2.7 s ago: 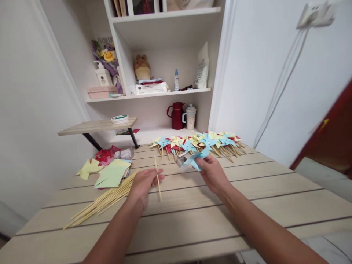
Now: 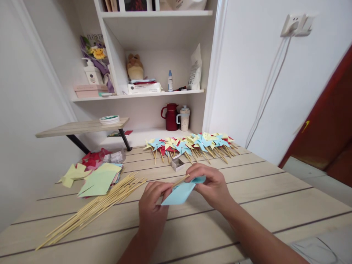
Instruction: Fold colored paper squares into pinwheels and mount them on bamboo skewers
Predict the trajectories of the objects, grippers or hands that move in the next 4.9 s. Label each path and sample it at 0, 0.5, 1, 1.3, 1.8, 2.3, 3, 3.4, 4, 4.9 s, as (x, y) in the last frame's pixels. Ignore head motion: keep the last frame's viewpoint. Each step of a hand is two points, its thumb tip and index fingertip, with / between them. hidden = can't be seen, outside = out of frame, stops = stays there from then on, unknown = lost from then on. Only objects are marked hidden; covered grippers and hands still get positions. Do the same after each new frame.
blue paper pinwheel: (182, 191) (182, 193) (183, 193) (182, 192) (183, 191) (182, 191) (181, 190) (183, 188) (186, 191) (176, 173)
bamboo skewer: (169, 188) (170, 189) (170, 190) (170, 189) (170, 188) (169, 189) (169, 188) (170, 188) (171, 189) (162, 184)
left hand: (170, 190)/(175, 188) (170, 189)/(175, 188) (170, 189)/(175, 187) (170, 189)/(175, 187) (168, 192)/(175, 188) (167, 191)/(174, 188) (165, 192)/(174, 188) (167, 193)/(174, 188) (165, 198)/(174, 190) (167, 183)/(171, 182)
right hand: (187, 182)/(186, 182) (187, 182)/(186, 183) (187, 183)/(186, 183) (187, 182)/(186, 183) (186, 182)/(186, 182) (187, 182)/(186, 183) (186, 181)/(188, 182) (187, 181)/(194, 176) (187, 183)/(188, 181) (186, 169)/(187, 156)

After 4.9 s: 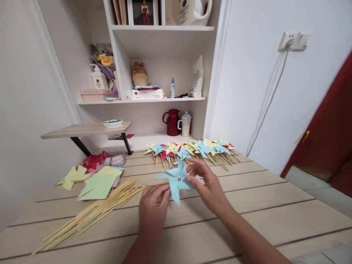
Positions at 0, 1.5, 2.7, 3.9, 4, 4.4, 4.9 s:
blue paper pinwheel: (178, 179) (148, 173) (198, 137) (227, 145) (226, 145) (225, 149) (225, 150)
bamboo skewer: (164, 190) (160, 190) (195, 157) (236, 160) (235, 161) (236, 164) (239, 166)
left hand: (168, 189)/(172, 188) (161, 183)/(161, 182) (172, 194)/(176, 198) (180, 205)/(183, 208) stops
right hand: (188, 176)/(189, 162) (165, 204)/(169, 209) (194, 164)/(191, 172) (242, 167)/(243, 172) (242, 167)/(243, 172) (241, 169)/(243, 171) (250, 162)/(247, 163)

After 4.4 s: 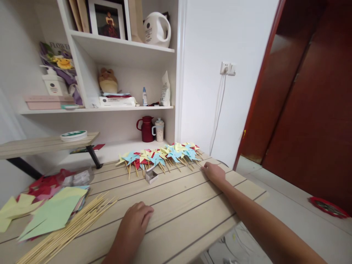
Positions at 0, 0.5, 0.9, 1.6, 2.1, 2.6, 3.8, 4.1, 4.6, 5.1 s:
left hand: (151, 212)/(154, 215) (150, 213)/(154, 215) (150, 213)/(154, 216) (150, 214)/(155, 216) (151, 214)/(155, 218) (151, 213)/(155, 218) (149, 215)/(155, 216) (150, 217)/(157, 213) (104, 236)/(113, 229) (12, 253)/(38, 219)
right hand: (203, 167)/(205, 169) (208, 161)/(207, 162) (196, 168)/(195, 169) (186, 163)/(184, 164) (185, 166)/(184, 166) (184, 166)/(183, 167) (142, 190)/(143, 192) (141, 200)/(140, 204) (138, 210)/(139, 216) (138, 213)/(139, 218)

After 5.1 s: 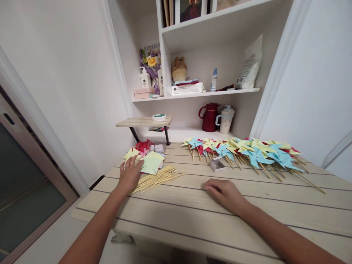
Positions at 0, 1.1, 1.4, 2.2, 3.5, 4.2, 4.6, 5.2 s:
light green paper square: (151, 163) (203, 164) (212, 170) (216, 172) (213, 176) (210, 175) (206, 173) (200, 169)
left hand: (136, 173)/(143, 162) (200, 168)/(200, 168) (212, 176)/(212, 180) (224, 194)/(227, 204) (209, 176)/(210, 177) (205, 174)/(206, 176) (203, 171)/(203, 172) (199, 171)/(201, 168)
right hand: (206, 187)/(205, 192) (223, 162)/(213, 164) (223, 164)/(223, 171) (228, 164)/(225, 169) (223, 166)/(221, 172) (231, 162)/(219, 168) (218, 171)/(217, 162) (210, 182)/(206, 180)

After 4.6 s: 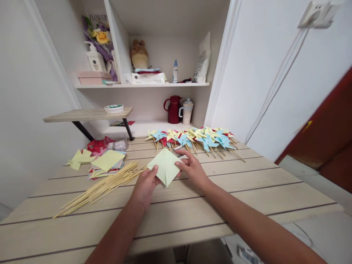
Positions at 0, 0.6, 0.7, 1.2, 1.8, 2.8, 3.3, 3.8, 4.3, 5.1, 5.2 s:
light green paper square: (166, 166) (160, 163) (161, 165) (163, 162) (163, 159) (170, 165) (171, 165) (173, 163) (177, 153) (174, 160) (173, 160)
left hand: (161, 165)/(163, 166) (158, 166)/(161, 162) (159, 166)/(161, 162) (160, 164)/(164, 161) (161, 164)/(163, 163) (167, 167)/(172, 170) (166, 166)/(170, 170) (169, 168)/(168, 163) (172, 158)/(169, 154) (171, 160)/(171, 161) (171, 161)/(172, 162)
right hand: (175, 163)/(175, 154) (169, 175)/(165, 173) (168, 175)/(164, 173) (172, 175)/(165, 168) (167, 174)/(166, 176) (174, 164)/(176, 166) (174, 166)/(177, 165) (175, 165)/(178, 165) (181, 153)/(184, 154) (185, 150)/(180, 146) (182, 152)/(176, 151)

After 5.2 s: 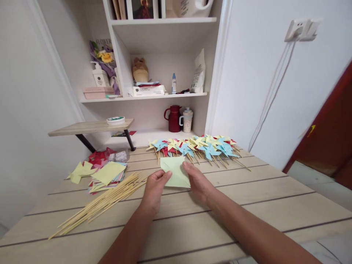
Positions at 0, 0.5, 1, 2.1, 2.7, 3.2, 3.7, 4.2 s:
light green paper square: (175, 172) (178, 178) (178, 178) (179, 176) (172, 176) (165, 174) (169, 176) (166, 174)
left hand: (173, 173)/(173, 173) (177, 176)/(177, 178) (174, 174)/(177, 176) (175, 174)/(173, 170) (171, 173)/(171, 173) (164, 171)/(164, 169) (170, 173)/(171, 172) (166, 172)/(166, 169)
right hand: (183, 163)/(177, 162) (183, 169)/(184, 164) (176, 177)/(176, 174) (176, 175)/(176, 172) (180, 172)/(183, 158) (174, 182)/(170, 181) (172, 184)/(172, 184) (174, 185)/(170, 180)

